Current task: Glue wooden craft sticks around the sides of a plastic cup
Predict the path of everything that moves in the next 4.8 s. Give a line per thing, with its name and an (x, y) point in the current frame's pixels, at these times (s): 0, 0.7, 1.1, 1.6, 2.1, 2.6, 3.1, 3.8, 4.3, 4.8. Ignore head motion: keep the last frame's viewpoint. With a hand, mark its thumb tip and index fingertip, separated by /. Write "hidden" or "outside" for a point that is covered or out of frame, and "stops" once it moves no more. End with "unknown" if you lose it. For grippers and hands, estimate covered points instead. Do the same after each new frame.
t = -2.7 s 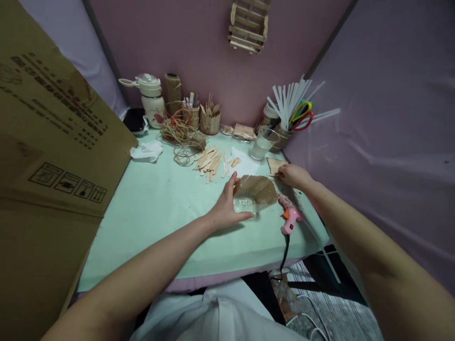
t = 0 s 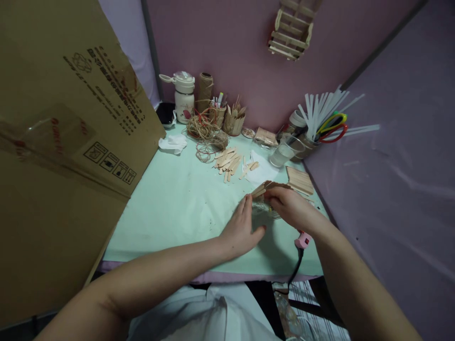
left hand: (263, 228)/(252, 195) (262, 232)/(254, 199) (260, 234)/(256, 201) (258, 235)/(256, 202) (259, 232)/(251, 203) (264, 230)/(250, 202) (255, 200)/(248, 188) (254, 192)/(250, 188) (254, 200)/(251, 189) (254, 201)/(250, 187)
right hand: (270, 198)/(263, 205) (270, 196)/(268, 206) (267, 190)/(267, 202) (268, 191)/(271, 202) (271, 190)/(272, 201) (267, 195)/(269, 208) (283, 186)/(282, 201) (287, 196)/(282, 200) (287, 199)/(280, 203) (288, 200)/(282, 206)

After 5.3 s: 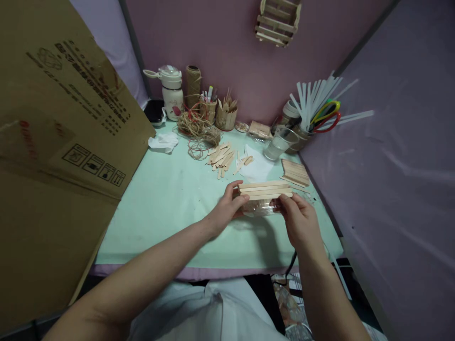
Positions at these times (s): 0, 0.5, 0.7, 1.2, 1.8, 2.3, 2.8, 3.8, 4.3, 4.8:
left hand: (247, 193)/(243, 183) (246, 191)/(244, 180) (244, 189)/(244, 181) (249, 204)/(242, 176) (246, 193)/(237, 174) (248, 188)/(242, 196) (251, 188)/(244, 196) (251, 189)/(244, 194) (247, 187)/(242, 192) (252, 196)/(247, 183)
right hand: (280, 193)/(276, 201) (281, 194)/(278, 201) (282, 195)/(279, 201) (280, 199)/(277, 201) (275, 201)/(274, 204) (275, 199)/(271, 198) (274, 198)/(268, 195) (275, 198)/(267, 200) (281, 203)/(276, 199) (285, 195)/(280, 197)

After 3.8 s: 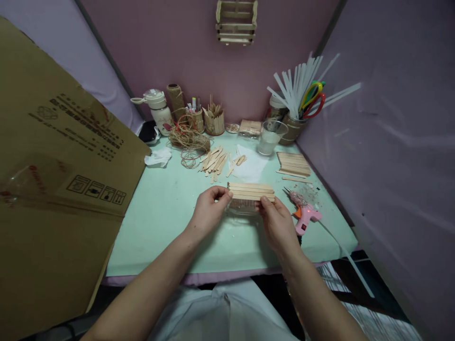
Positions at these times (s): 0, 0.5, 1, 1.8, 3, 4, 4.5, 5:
left hand: (234, 191)/(231, 197) (230, 189)/(229, 195) (237, 197)/(231, 185) (244, 200)/(232, 178) (244, 201)/(227, 172) (232, 190)/(230, 172) (233, 192)/(231, 176) (231, 191)/(228, 176)
right hand: (262, 196)/(257, 199) (269, 200)/(264, 197) (270, 191)/(269, 194) (270, 181)/(267, 185) (270, 182)/(267, 189) (269, 197)/(260, 198) (266, 202)/(261, 199) (268, 202)/(269, 197)

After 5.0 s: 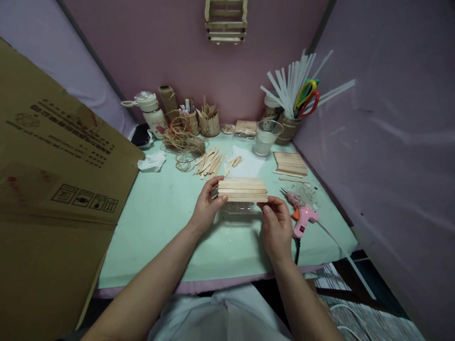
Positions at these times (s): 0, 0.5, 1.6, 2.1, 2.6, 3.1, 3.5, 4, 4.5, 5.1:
clear plastic cup lined with craft sticks: (242, 197) (236, 192) (236, 195) (236, 196) (237, 196) (238, 196) (236, 196) (240, 196) (254, 193) (255, 197)
left hand: (226, 195)/(223, 179) (220, 191)/(217, 176) (219, 189)/(216, 179) (220, 189)/(216, 179) (220, 190)/(217, 180) (212, 191)/(216, 176) (227, 194)/(216, 177) (215, 187)/(218, 178) (206, 180)/(211, 176) (230, 199)/(231, 187)
right hand: (264, 205)/(266, 199) (251, 206)/(269, 187) (237, 204)/(268, 186) (238, 205)/(268, 187) (238, 206)/(268, 187) (241, 203)/(268, 188) (238, 205)/(268, 188) (242, 205)/(270, 189) (243, 204)/(290, 186) (235, 207)/(287, 186)

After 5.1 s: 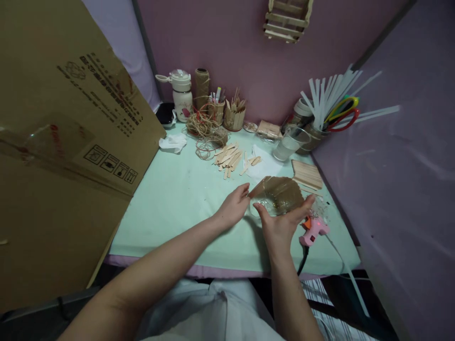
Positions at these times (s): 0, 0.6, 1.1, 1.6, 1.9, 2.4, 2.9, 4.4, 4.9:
bunch of long wooden craft sticks: (307, 175) (307, 175) (307, 175) (307, 175) (307, 175) (307, 175) (314, 176) (233, 194) (227, 191)
left hand: (249, 194)/(250, 184) (241, 192)/(244, 178) (238, 165)/(241, 166) (240, 168)/(238, 169) (239, 160)/(238, 161) (300, 169)/(303, 168) (300, 181)/(304, 177) (222, 198)/(222, 190) (238, 173)/(244, 162)
right hand: (254, 203)/(311, 194) (266, 221)/(313, 214) (267, 229)/(269, 220) (267, 229)/(267, 221) (267, 228)/(265, 222) (266, 229)/(262, 224) (267, 230)/(264, 228) (260, 230)/(257, 230) (259, 231)/(255, 231)

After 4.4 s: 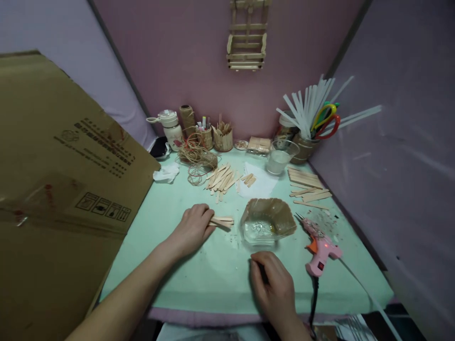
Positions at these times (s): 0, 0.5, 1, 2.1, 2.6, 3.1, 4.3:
pink hot glue gun: (321, 248) (321, 248) (321, 248) (321, 248) (321, 248) (322, 248) (379, 276)
pile of cut craft stick pieces: (222, 178) (222, 175) (232, 163) stops
bunch of long wooden craft sticks: (221, 223) (211, 219) stops
left hand: (215, 226)/(215, 217) (231, 195)/(237, 182) (236, 178)/(241, 166) (218, 184)/(221, 164) (227, 177)/(224, 161) (211, 208)/(204, 206) (225, 235)/(227, 211)
right hand: (255, 262)/(251, 262) (254, 263)/(249, 264) (253, 263)/(249, 263) (252, 262)/(248, 262) (252, 262)/(248, 262) (319, 258)/(329, 266) (361, 288)/(352, 281)

